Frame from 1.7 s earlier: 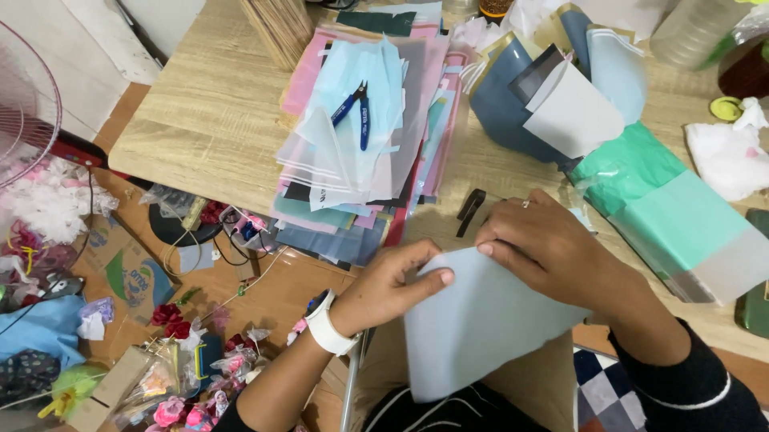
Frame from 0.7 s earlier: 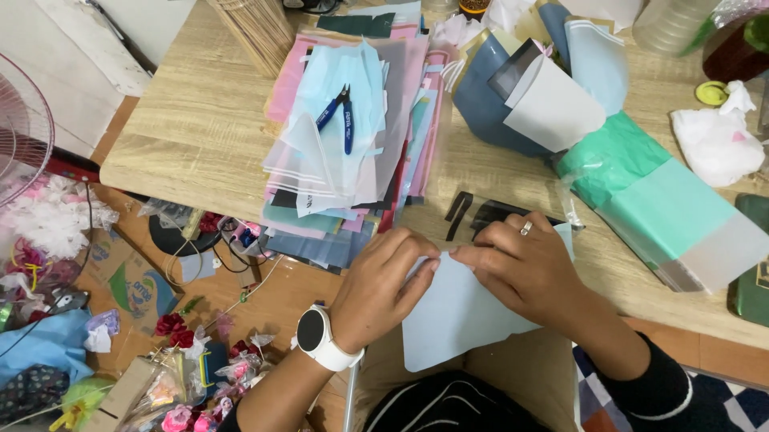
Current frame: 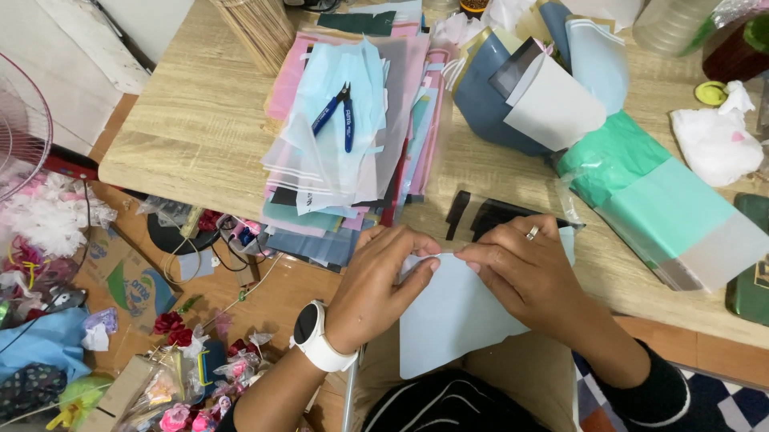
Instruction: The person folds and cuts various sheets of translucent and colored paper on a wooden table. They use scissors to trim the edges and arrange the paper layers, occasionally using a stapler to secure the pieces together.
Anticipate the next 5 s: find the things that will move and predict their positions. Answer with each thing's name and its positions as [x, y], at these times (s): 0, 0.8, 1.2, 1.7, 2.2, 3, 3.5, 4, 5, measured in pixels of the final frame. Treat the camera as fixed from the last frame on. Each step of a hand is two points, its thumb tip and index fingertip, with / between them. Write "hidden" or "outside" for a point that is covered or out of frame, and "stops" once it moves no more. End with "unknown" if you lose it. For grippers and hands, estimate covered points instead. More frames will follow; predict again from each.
light blue paper sheet: [469, 307] [470, 307] [451, 292] [315, 115] [335, 115] [338, 152] [343, 137] stops
blue-handled cutting pliers: [339, 112] [339, 112] [339, 112] [354, 69] [365, 37] [338, 110] stops
black paper sheets: [495, 214] [495, 214] [495, 214] [495, 214] [495, 214] [495, 214] [590, 205] [571, 249] [483, 236]
short clear tape strip: [567, 199] [567, 199] [567, 199] [567, 199] [567, 199] [567, 199] [567, 199] [573, 211] [587, 217]
left hand: [433, 267]/[438, 255] [429, 264]/[432, 259] [409, 250]/[408, 245] [269, 136]/[267, 134] [285, 143]/[293, 137] [302, 157]/[300, 138] [516, 226]/[525, 205] [534, 231]/[525, 231] [445, 222]/[434, 198]
right hand: [473, 258]/[457, 253] [452, 254]/[460, 263] [435, 226]/[440, 234] [353, 97]/[344, 98] [374, 67]/[365, 56] [353, 129]/[345, 115] [593, 212]/[575, 191] [577, 232]/[566, 223] [594, 235]/[601, 221]

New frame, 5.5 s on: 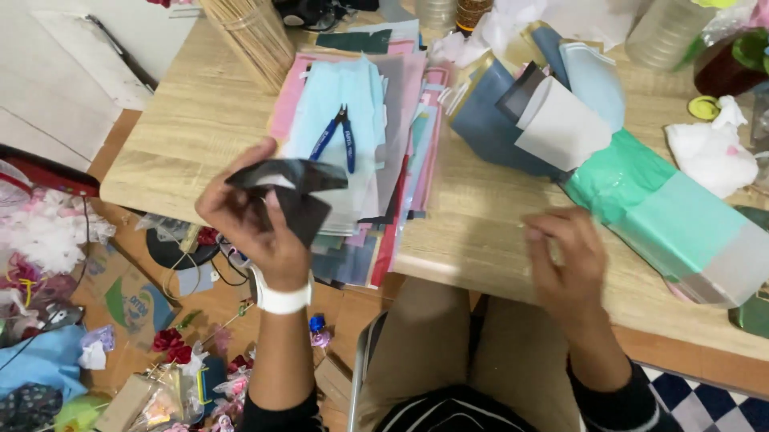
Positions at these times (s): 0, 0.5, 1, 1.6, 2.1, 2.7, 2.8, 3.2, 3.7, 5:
blue-handled cutting pliers: [339, 134] [339, 119] [379, 52] [337, 151] [349, 154] stops
black paper sheets: [292, 192] [301, 157] [342, 151] [346, 161] stops
paper-wrapped bouquet with cardboard base: [597, 166] [597, 166] [597, 166] [597, 166] [598, 166] [594, 171] [584, 179] [605, 206] [544, 188] [556, 147]
translucent gray sheet with white stripes: [697, 238] [697, 238] [697, 238] [697, 238] [697, 238] [714, 265] [630, 301] [579, 307] [551, 300] [533, 284]
short clear tape strip: [588, 238] [588, 238] [588, 238] [588, 238] [588, 238] [660, 212] [679, 225] outside outside hidden
left hand: [286, 193]/[243, 174] [300, 166]/[291, 150] [338, 182]/[351, 161] [336, 192]/[311, 159] [538, 229]/[547, 217] [617, 235]/[599, 195] [623, 233]/[592, 198] [601, 236]/[600, 209] [543, 225]/[545, 209] [521, 203]/[526, 180]
right hand: [529, 223]/[524, 215] [341, 147]/[345, 146] [390, 83]/[384, 66] [349, 160]/[350, 152] [638, 222]/[614, 196] [626, 218]/[619, 208] [635, 220]/[622, 212] outside/[766, 173] outside [637, 209]/[633, 138]

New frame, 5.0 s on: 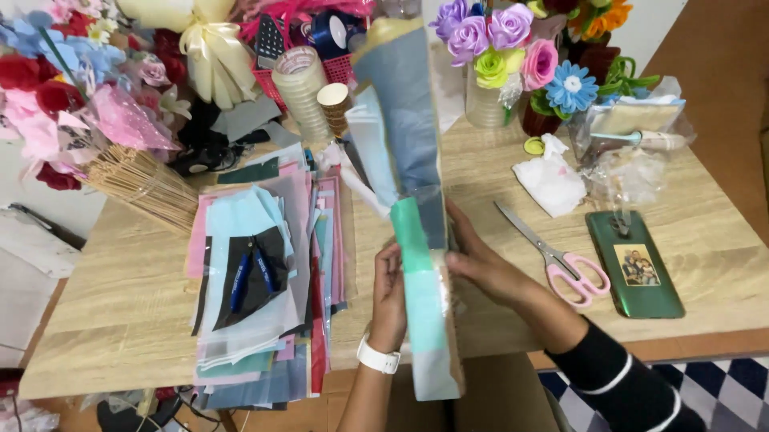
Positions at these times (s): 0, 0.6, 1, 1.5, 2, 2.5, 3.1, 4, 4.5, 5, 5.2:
paper-wrapped bouquet with cardboard base: [415, 210] [423, 263] [429, 267] [441, 260] [446, 257] [450, 254] [452, 255] [441, 252] [443, 257] [439, 266] [436, 265]
translucent gray sheet with white stripes: [430, 332] [444, 380] [454, 381] [476, 379] [493, 375] [497, 375] [505, 374] [508, 367] [493, 369] [489, 382] [490, 385]
long clear tape strip: hidden hidden hidden hidden [444, 252] [479, 324] [508, 344] [687, 392] [645, 161] [640, 168] hidden
left hand: [395, 265]/[393, 245] [419, 298]/[396, 258] [401, 287]/[406, 274] [415, 265]/[413, 263] [428, 251]/[426, 252] [448, 267]/[434, 250] [479, 307]/[448, 253] [462, 301]/[441, 256] [460, 304]/[439, 263] [450, 322]/[429, 271] [446, 324]/[425, 274]
right hand: [442, 254]/[449, 193] [433, 292]/[417, 258] [420, 281]/[404, 259] [436, 272]/[419, 260] [453, 270]/[456, 273] [521, 347]/[516, 353] [548, 360]/[539, 370] outside [663, 155]/[654, 154] [647, 159]/[661, 155] [651, 156]/[658, 142]

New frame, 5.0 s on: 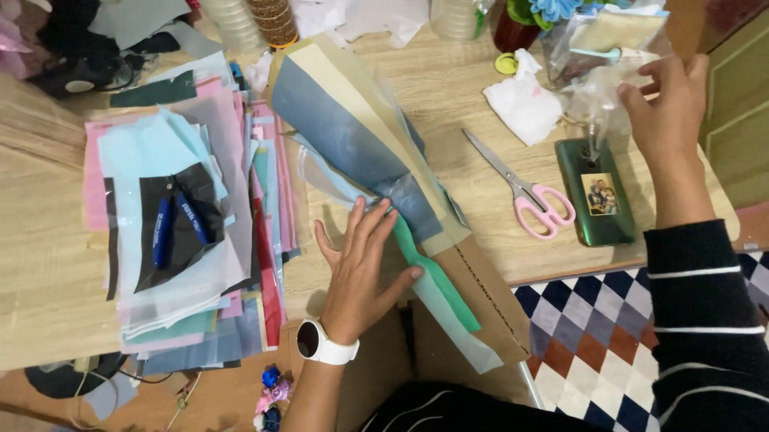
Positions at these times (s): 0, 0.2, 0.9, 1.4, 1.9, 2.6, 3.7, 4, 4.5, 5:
paper-wrapped bouquet with cardboard base: [402, 204] [398, 204] [395, 209] [381, 211] [365, 215] [364, 195] [359, 191] [353, 187] [352, 194] [352, 194]
translucent gray sheet with white stripes: [454, 318] [452, 321] [434, 338] [447, 328] [458, 320] [440, 302] [486, 334] [542, 366] [508, 302] [453, 333]
small green sticker: hidden hidden hidden hidden hidden hidden hidden [506, 357] [444, 280] [418, 276]
left hand: [420, 267]/[396, 213] [416, 269]/[392, 217] [386, 304]/[365, 266] [396, 286]/[359, 242] [338, 295]/[339, 262] [406, 265]/[408, 234] [404, 249]/[404, 217] [402, 245]/[402, 213] [442, 311]/[441, 279] [410, 300]/[407, 285]
right hand: [628, 80]/[642, 74] [633, 76]/[642, 59] [451, 289]/[441, 221] [477, 268]/[455, 233] [456, 260]/[423, 237] [429, 284]/[437, 287] [519, 355]/[510, 359] [599, 400]/[578, 393] [520, 254]/[515, 259] [419, 282]/[404, 278]

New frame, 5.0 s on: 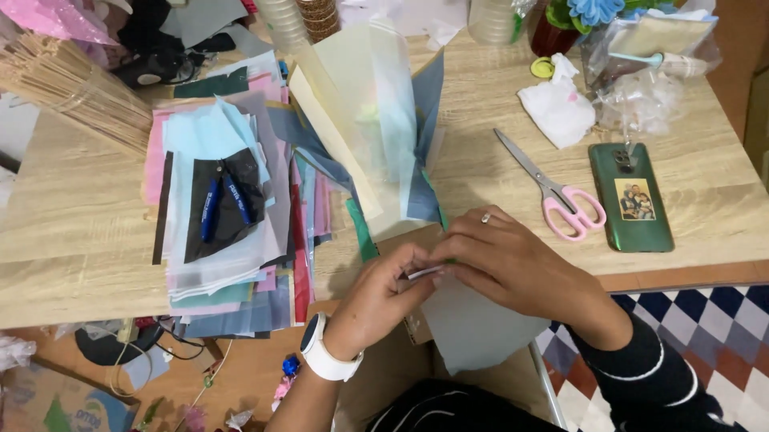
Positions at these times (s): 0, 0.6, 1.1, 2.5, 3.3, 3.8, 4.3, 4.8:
blue-handled cutting pliers: [222, 196] [222, 196] [222, 196] [222, 196] [222, 196] [232, 165] [187, 172] [218, 197]
translucent gray sheet with white stripes: [478, 318] [469, 334] [424, 290] [184, 199] [183, 185] [208, 200] [217, 197] [233, 201]
left hand: [437, 286]/[435, 271] [423, 264]/[428, 274] [363, 245]/[371, 257] [173, 264]/[135, 247] [153, 230]/[125, 212] [203, 237]/[198, 217] [210, 236]/[205, 213] [218, 235]/[202, 222]
right hand: [447, 267]/[434, 261] [445, 272]/[440, 273] [640, 177]/[640, 182] [506, 86]/[493, 78] [208, 167]/[184, 102] [235, 177]/[220, 155] [210, 181]/[195, 170] [228, 199]/[222, 186]

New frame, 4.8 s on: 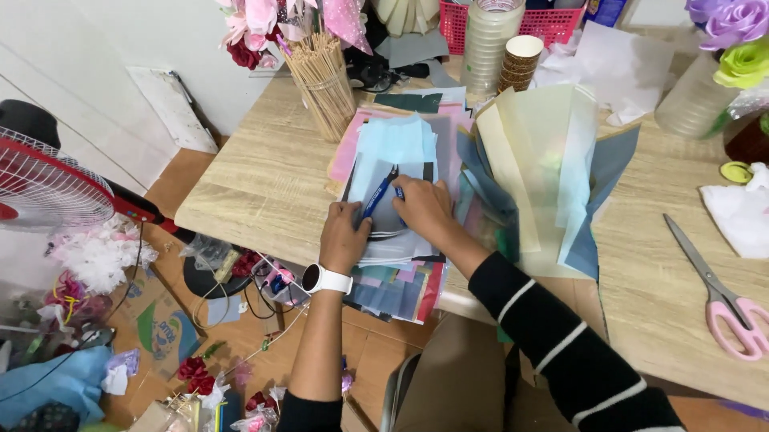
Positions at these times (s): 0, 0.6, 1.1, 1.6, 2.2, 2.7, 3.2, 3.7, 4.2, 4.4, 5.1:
pink-handled scissors: [717, 292] [717, 292] [717, 292] [717, 292] [717, 292] [717, 292] [717, 292] [717, 292] [717, 292] [724, 290] [733, 321]
left hand: [370, 221]/[361, 206] [442, 233]/[437, 203] [588, 281]/[572, 224] [547, 244]/[557, 226] [552, 235]/[554, 231] [562, 253]/[558, 221] [562, 255]/[554, 223] [553, 256]/[533, 213] [552, 254]/[539, 223] [546, 245]/[550, 224] [546, 230]/[550, 229]
right hand: [396, 194]/[394, 183] [574, 200]/[563, 189] [590, 248]/[587, 224] [570, 272]/[578, 227] [571, 248]/[574, 230] [573, 238]/[570, 235] [577, 223]/[576, 230] [550, 231]/[554, 232] [623, 221]/[620, 202] [714, 287]/[720, 276] [751, 362]/[733, 322]

